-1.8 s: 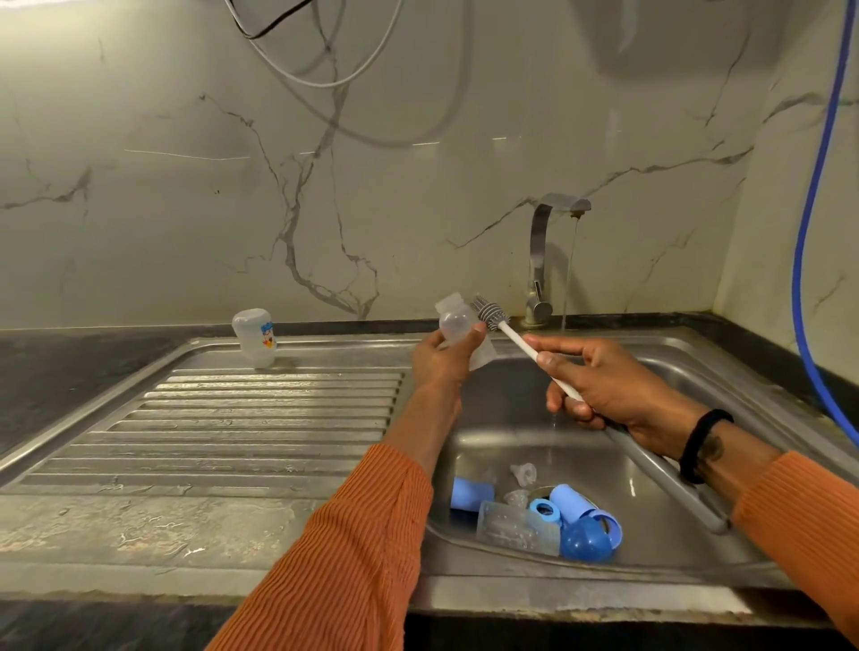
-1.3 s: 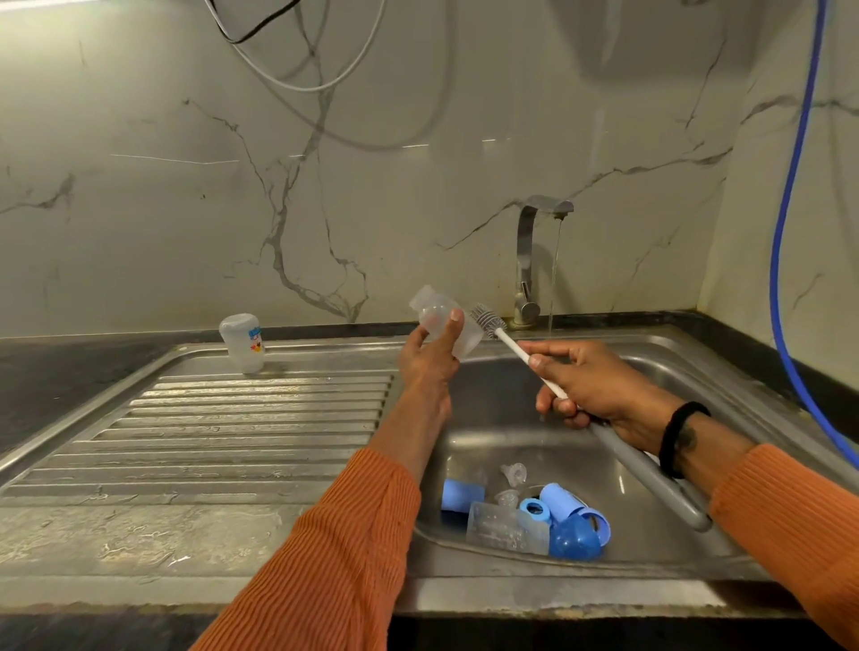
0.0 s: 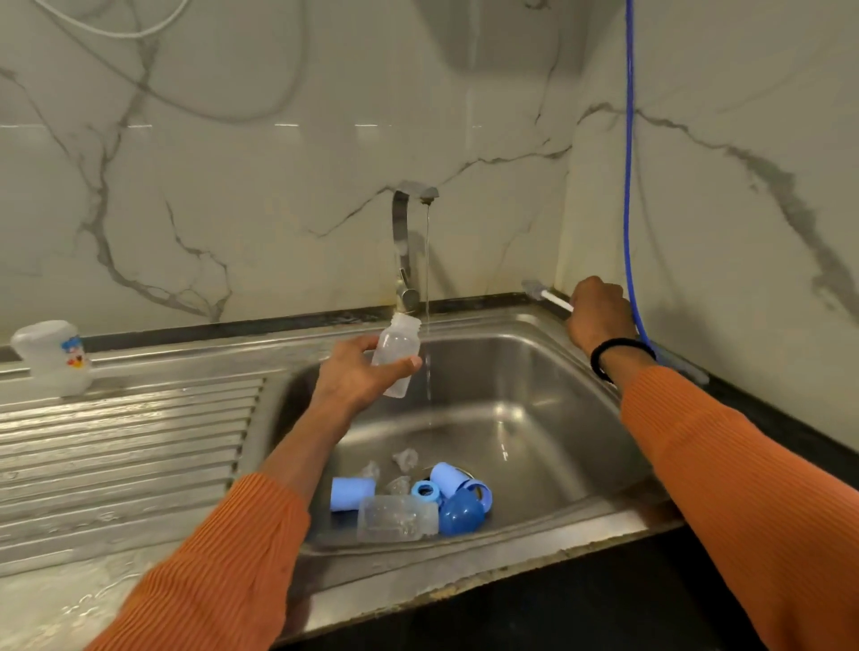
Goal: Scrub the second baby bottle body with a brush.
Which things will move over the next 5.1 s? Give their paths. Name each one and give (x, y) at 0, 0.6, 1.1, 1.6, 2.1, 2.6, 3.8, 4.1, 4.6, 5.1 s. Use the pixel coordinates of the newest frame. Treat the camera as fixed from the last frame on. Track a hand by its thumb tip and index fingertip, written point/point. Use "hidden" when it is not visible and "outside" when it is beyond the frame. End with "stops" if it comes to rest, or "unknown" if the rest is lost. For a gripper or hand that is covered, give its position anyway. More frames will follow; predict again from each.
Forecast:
white and grey bottle brush: (607, 328) (623, 340) (635, 345) stops
clear baby bottle body: (397, 354) (397, 357) (413, 347) (409, 334) (434, 335) (403, 319) (443, 414) (427, 351) (426, 342) (426, 341)
left hand: (422, 355)/(391, 341) (421, 357)/(385, 343) (434, 354)/(400, 334) (437, 345)/(396, 319) (458, 350)/(426, 313) (421, 332)/(379, 311) (380, 352)/(382, 342) (402, 324)/(394, 348) (430, 336)/(405, 321) (412, 338)/(392, 318)
right hand: (582, 308)/(580, 304) (598, 330)/(593, 322) (534, 323)/(533, 331) (415, 303)/(427, 320) (432, 297)/(441, 307) (421, 300)/(424, 287) (428, 383)/(437, 388) (446, 342)/(443, 344) (433, 368)/(429, 352) (410, 342)/(434, 323)

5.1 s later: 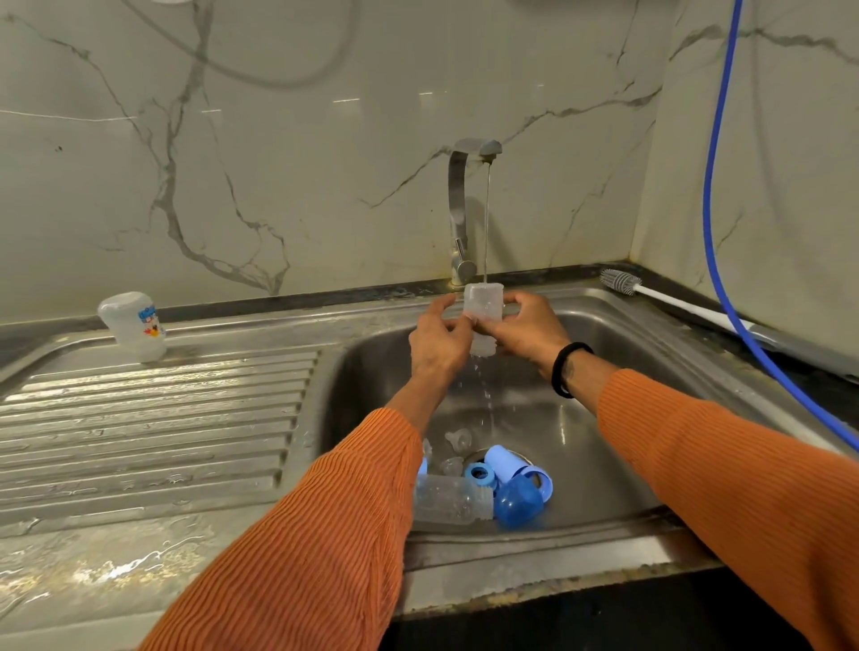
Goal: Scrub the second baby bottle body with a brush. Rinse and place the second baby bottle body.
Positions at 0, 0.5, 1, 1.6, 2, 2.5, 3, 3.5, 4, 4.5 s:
clear baby bottle body: (483, 317) (492, 303) (476, 330) (488, 311) (485, 343) (477, 350) (322, 318) (181, 320) (175, 319) (174, 321)
left hand: (469, 313)/(447, 291) (473, 308)/(459, 309) (478, 311)/(455, 275) (468, 299)/(459, 296) (446, 298)/(442, 298) (450, 304)/(457, 316) (292, 309)/(303, 280) (91, 332)/(97, 299) (37, 327)/(22, 310) (83, 320)/(77, 315)
right hand: (466, 318)/(492, 298) (496, 293)/(499, 297) (462, 337)/(474, 312) (470, 304)/(491, 290) (478, 353)/(488, 324) (460, 360)/(471, 307) (304, 320)/(320, 274) (173, 326)/(180, 287) (165, 319)/(173, 285) (174, 324)/(176, 280)

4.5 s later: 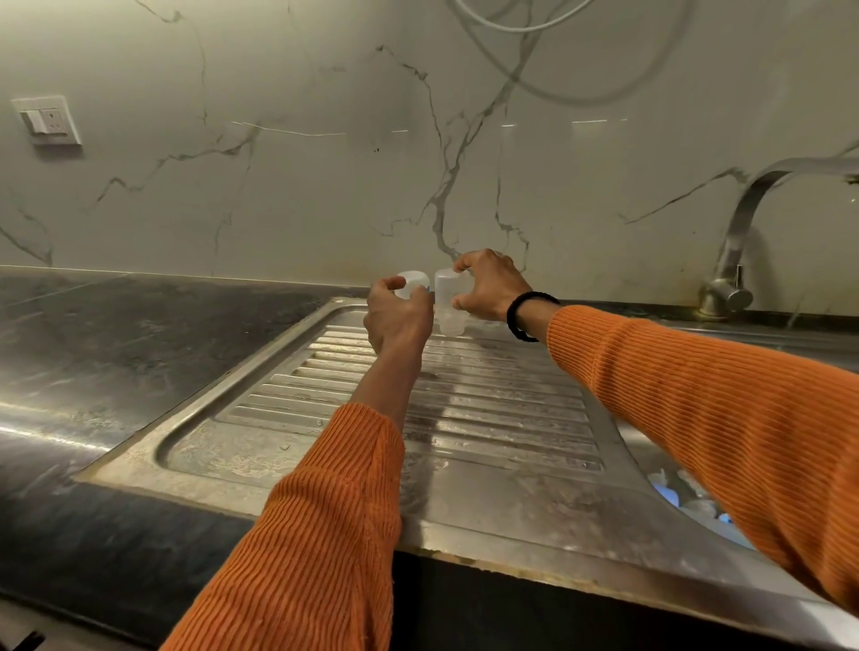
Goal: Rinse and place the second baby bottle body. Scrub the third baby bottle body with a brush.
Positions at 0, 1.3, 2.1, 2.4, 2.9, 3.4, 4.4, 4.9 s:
clear baby bottle body: hidden (713, 530) (806, 343) (800, 347) (796, 346) (827, 312) (789, 372) (709, 347)
left hand: (424, 286)/(408, 281) (813, 367)/(800, 370) (771, 333)/(746, 344) (759, 333)/(764, 351) (782, 314)/(756, 327) (850, 287)/(796, 308) (819, 384)/(747, 346) (693, 310)/(668, 351)
right hand: (457, 303)/(460, 266) (728, 560)/(702, 527) (769, 354)/(800, 312) (786, 329)/(797, 301) (795, 305)/(779, 338) (829, 348)/(792, 366) outside outside

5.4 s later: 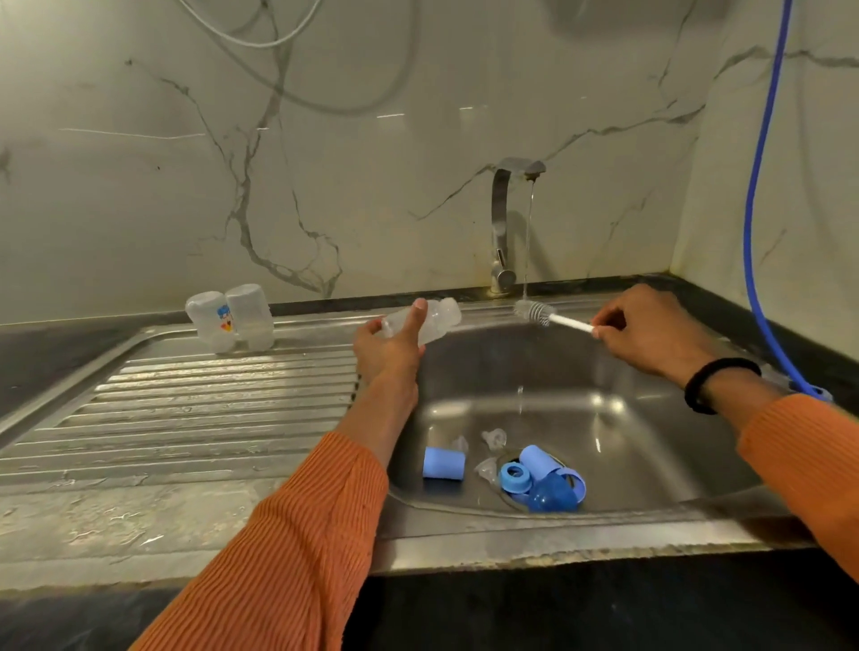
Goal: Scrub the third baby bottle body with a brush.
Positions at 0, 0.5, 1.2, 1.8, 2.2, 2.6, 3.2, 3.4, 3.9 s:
white and grey bottle brush: (638, 341) (615, 333) (585, 379) (552, 357) (545, 331) (544, 331) (546, 330) (536, 320) (550, 318)
clear baby bottle body: (421, 321) (436, 332) (458, 335) (406, 322) (397, 316) (392, 310) (391, 309) (388, 299) (385, 298)
left hand: (423, 304)/(386, 320) (419, 307)/(424, 334) (445, 316)/(443, 328) (392, 297)/(389, 315) (391, 302)/(387, 324) (385, 299)/(384, 316) (386, 292)/(384, 310) (380, 284)/(376, 303) (381, 283)/(371, 299)
right hand: (594, 330)/(591, 334) (570, 332)/(569, 330) (520, 386)/(504, 355) (539, 366)/(514, 340) (539, 335)/(543, 327) (542, 347)/(543, 328) (548, 338)/(541, 326) (537, 324)/(532, 320) (559, 321)/(546, 315)

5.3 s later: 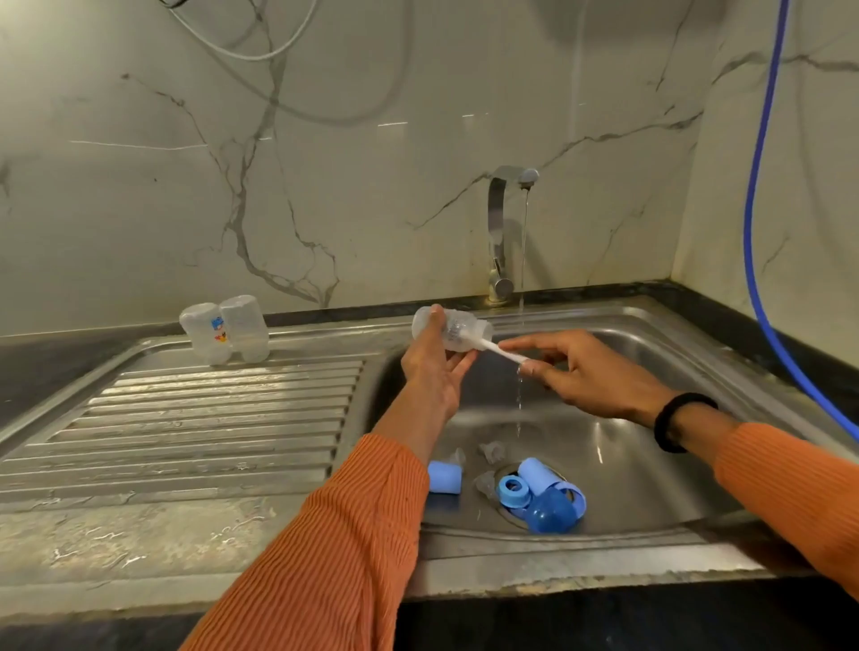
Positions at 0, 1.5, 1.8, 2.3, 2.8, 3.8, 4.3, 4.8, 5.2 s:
white and grey bottle brush: (561, 373) (576, 368) (592, 345) (561, 388) (554, 357) (563, 369) (550, 379) (560, 391) (570, 394)
clear baby bottle body: (452, 329) (420, 312) (421, 325) (460, 308) (430, 304) (436, 313) (418, 313) (428, 317) (466, 311)
left hand: (451, 311)/(440, 329) (416, 295)/(417, 315) (421, 302)/(414, 325) (454, 287)/(449, 304) (424, 281)/(401, 302) (442, 304)/(419, 312) (429, 300)/(403, 318) (430, 300)/(421, 320) (462, 296)/(460, 318)
right hand: (524, 361)/(498, 340) (542, 341)/(531, 351) (550, 342)/(541, 332) (518, 351)/(509, 347) (524, 344)/(511, 343) (532, 342)/(504, 302) (514, 342)/(494, 307) (521, 354)/(504, 321) (531, 360)/(512, 334)

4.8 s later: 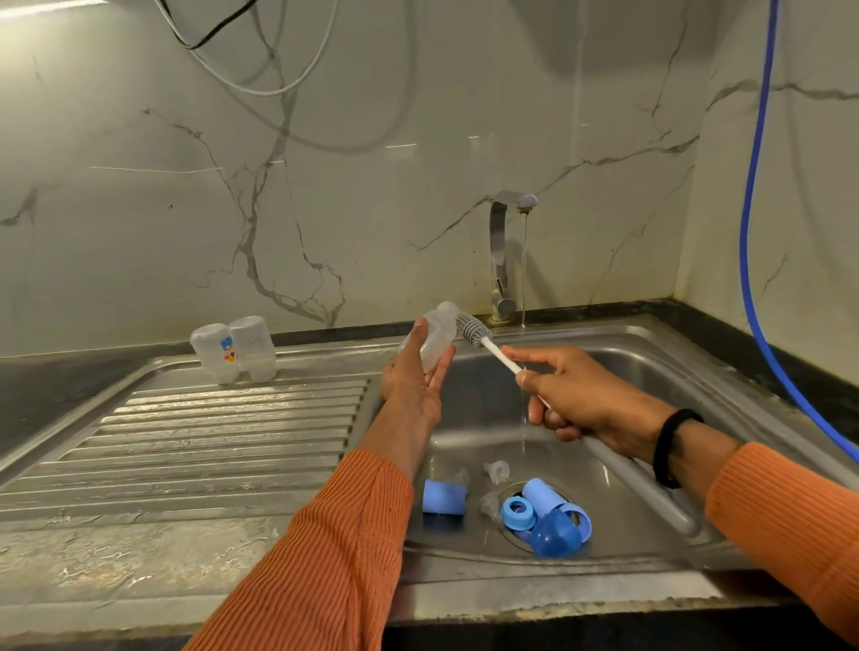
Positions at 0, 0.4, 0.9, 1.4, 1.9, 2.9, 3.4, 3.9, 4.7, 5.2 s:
white and grey bottle brush: (561, 411) (574, 413) (568, 414) (574, 405) (582, 397) (604, 371) (750, 347) (799, 371) (819, 371) (819, 371)
clear baby bottle body: (431, 337) (468, 331) (440, 337) (465, 346) (452, 360) (443, 351) (461, 358) (478, 359) (512, 355) (514, 349)
left hand: (432, 320)/(424, 340) (463, 317)/(462, 338) (426, 318)/(434, 342) (458, 331)/(462, 365) (450, 337)/(435, 357) (435, 333)/(418, 351) (472, 347)/(439, 332) (481, 348)/(442, 342) (514, 357)/(477, 349) (519, 368)/(499, 326)
right hand: (522, 374)/(504, 341) (531, 380)/(513, 354) (526, 372)/(508, 342) (533, 364)/(517, 334) (548, 378)/(518, 350) (577, 343)/(571, 345) (713, 336)/(707, 322) (754, 350)/(740, 342) (540, 335)/(533, 345) (532, 320)/(528, 338)

